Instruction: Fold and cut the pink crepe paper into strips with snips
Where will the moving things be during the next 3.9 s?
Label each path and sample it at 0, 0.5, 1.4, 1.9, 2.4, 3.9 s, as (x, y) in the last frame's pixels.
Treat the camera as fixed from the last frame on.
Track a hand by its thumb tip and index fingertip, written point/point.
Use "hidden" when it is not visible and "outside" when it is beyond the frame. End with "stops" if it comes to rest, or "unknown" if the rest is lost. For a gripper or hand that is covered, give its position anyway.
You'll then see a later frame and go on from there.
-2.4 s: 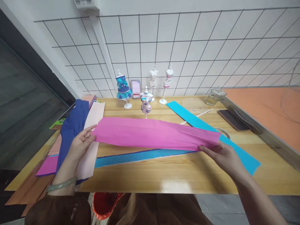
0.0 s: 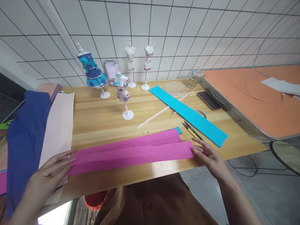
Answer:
pink crepe paper sheet: (134, 153) (134, 153) (135, 155) (146, 132) (142, 119) (149, 125)
left hand: (74, 166)/(77, 160) (69, 165)/(76, 160) (60, 179)/(66, 177) (121, 179)/(127, 181) (159, 156)/(158, 159) (167, 148)/(166, 152)
right hand: (194, 149)/(191, 139) (191, 155)/(188, 153) (184, 137)/(182, 137) (170, 89)/(171, 90) (147, 87)/(147, 79) (176, 165)/(173, 160)

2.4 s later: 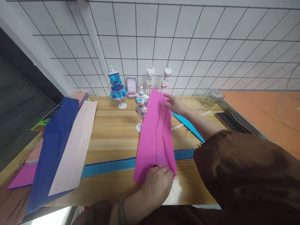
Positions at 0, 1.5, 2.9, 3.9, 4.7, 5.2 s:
pink crepe paper sheet: (156, 134) (162, 142) stops
yellow and black snips: (209, 155) (209, 155) (209, 155) (220, 176) (207, 198) (195, 201)
left hand: (171, 178)/(170, 182) (181, 170)/(178, 175) (182, 166)/(177, 169) (184, 166)/(179, 159) (183, 161)/(180, 158) (184, 164)/(180, 159)
right hand: (164, 103)/(164, 96) (191, 194)/(187, 187) (208, 175)/(207, 167) (226, 179)/(217, 173) (200, 207)/(191, 199) (200, 196)/(190, 210)

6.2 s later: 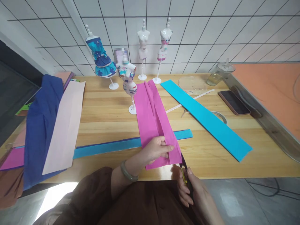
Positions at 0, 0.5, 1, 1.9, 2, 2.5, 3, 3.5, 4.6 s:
yellow and black snips: (184, 170) (184, 169) (184, 168) (185, 170) (185, 170) (183, 167) (182, 163) (182, 161) (181, 160)
right hand: (187, 167)/(180, 179) (187, 166)/(181, 180) (186, 166)/(180, 179) (187, 167)/(181, 181) (187, 167)/(182, 182) (184, 164)/(180, 182) (183, 160)/(179, 176) (183, 159)/(180, 176) (181, 158)/(182, 177)

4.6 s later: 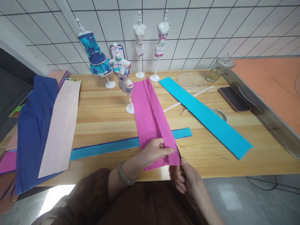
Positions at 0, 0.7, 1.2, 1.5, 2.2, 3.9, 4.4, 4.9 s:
pink crepe paper sheet: (151, 121) (152, 121) (152, 122) (151, 122) (153, 127) hidden (153, 129) (153, 129)
yellow and black snips: (180, 161) (193, 178) (186, 182) (170, 170) (180, 183) (188, 173) (184, 169) (185, 168)
left hand: (177, 151)/(175, 151) (177, 150)/(174, 150) (177, 149)/(175, 152) (176, 149)/(174, 154) (174, 144)/(168, 149) unknown
right hand: (180, 158)/(181, 178) (196, 172)/(190, 189) (177, 174)/(182, 180) (177, 169)/(172, 167) (179, 178)/(176, 180) (189, 169)/(187, 185) (186, 161)/(185, 178) (186, 160)/(183, 176)

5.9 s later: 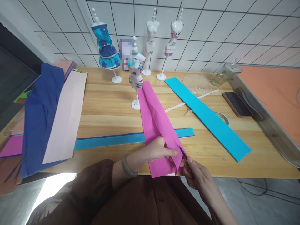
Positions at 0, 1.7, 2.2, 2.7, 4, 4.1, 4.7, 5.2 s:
yellow and black snips: (185, 161) (185, 159) (182, 154) (182, 154) (181, 153) (181, 153) (183, 153) (179, 144)
left hand: (179, 154)/(175, 153) (179, 149)/(176, 146) stops
right hand: (185, 155)/(187, 172) (186, 153)/(180, 165) (183, 147)/(184, 162) (183, 148)/(182, 162) (184, 148)/(183, 162) (185, 148)/(185, 163) (182, 146)/(189, 163) (178, 141)/(185, 155)

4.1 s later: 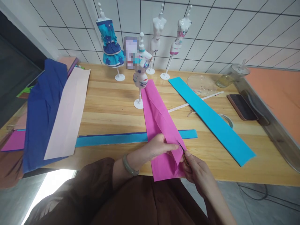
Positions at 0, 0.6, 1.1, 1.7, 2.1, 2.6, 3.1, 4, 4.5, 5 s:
pink crepe paper sheet: (160, 127) (160, 126) (160, 126) (159, 126) (159, 126) (159, 127) (164, 132) (170, 143) (185, 140) (186, 156)
yellow and black snips: (184, 155) (185, 155) (181, 146) (181, 146) (180, 144) (181, 145) (209, 161) (214, 158) (216, 157) (218, 187)
left hand: (183, 148)/(180, 148) (179, 145)/(172, 145) (179, 145)/(176, 143) (179, 145)/(176, 144) (179, 145)/(176, 143) (179, 145)/(176, 144) (180, 145)/(175, 141) (177, 148)/(179, 142) (179, 144)/(181, 129) (172, 129)/(168, 112)
right hand: (188, 150)/(187, 165) (185, 148)/(191, 165) (181, 143)/(188, 157) (179, 142)/(185, 155) (178, 142)/(184, 155) (180, 142)/(185, 156) (199, 163)/(202, 170) unknown

